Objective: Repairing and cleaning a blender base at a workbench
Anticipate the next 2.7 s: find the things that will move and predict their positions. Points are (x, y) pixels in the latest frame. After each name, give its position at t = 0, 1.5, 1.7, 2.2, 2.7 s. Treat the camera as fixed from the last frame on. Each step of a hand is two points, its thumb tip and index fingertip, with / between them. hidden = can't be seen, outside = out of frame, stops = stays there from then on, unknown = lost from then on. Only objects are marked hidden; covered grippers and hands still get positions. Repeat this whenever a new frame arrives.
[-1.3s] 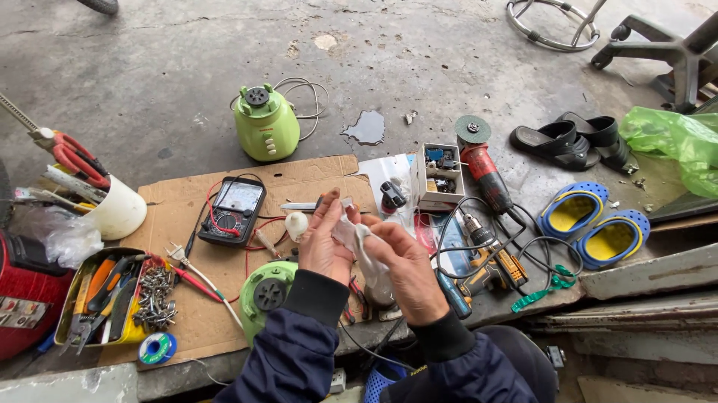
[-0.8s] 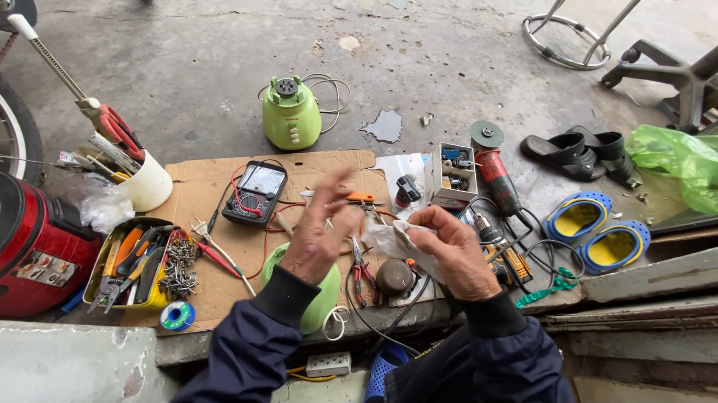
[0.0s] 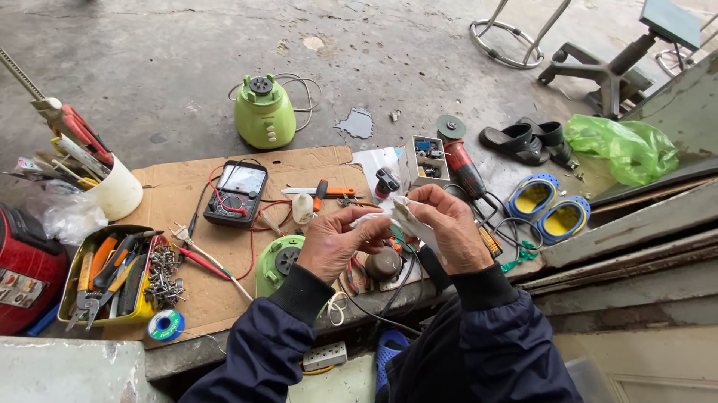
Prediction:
stained white tissue: (408, 222) (434, 189) (418, 209) (376, 226) (372, 232)
small white tissue scrap: hidden (330, 212) (350, 198) (348, 206) (354, 217)
left hand: (391, 221)/(386, 212) (330, 219)/(335, 205) (357, 207)/(345, 195) (352, 213)/(352, 214) (362, 225)/(356, 217)
right hand: (406, 209)/(407, 203) (434, 172)/(430, 172) (417, 193)/(414, 193) (387, 208)/(381, 202) (382, 211)/(373, 205)

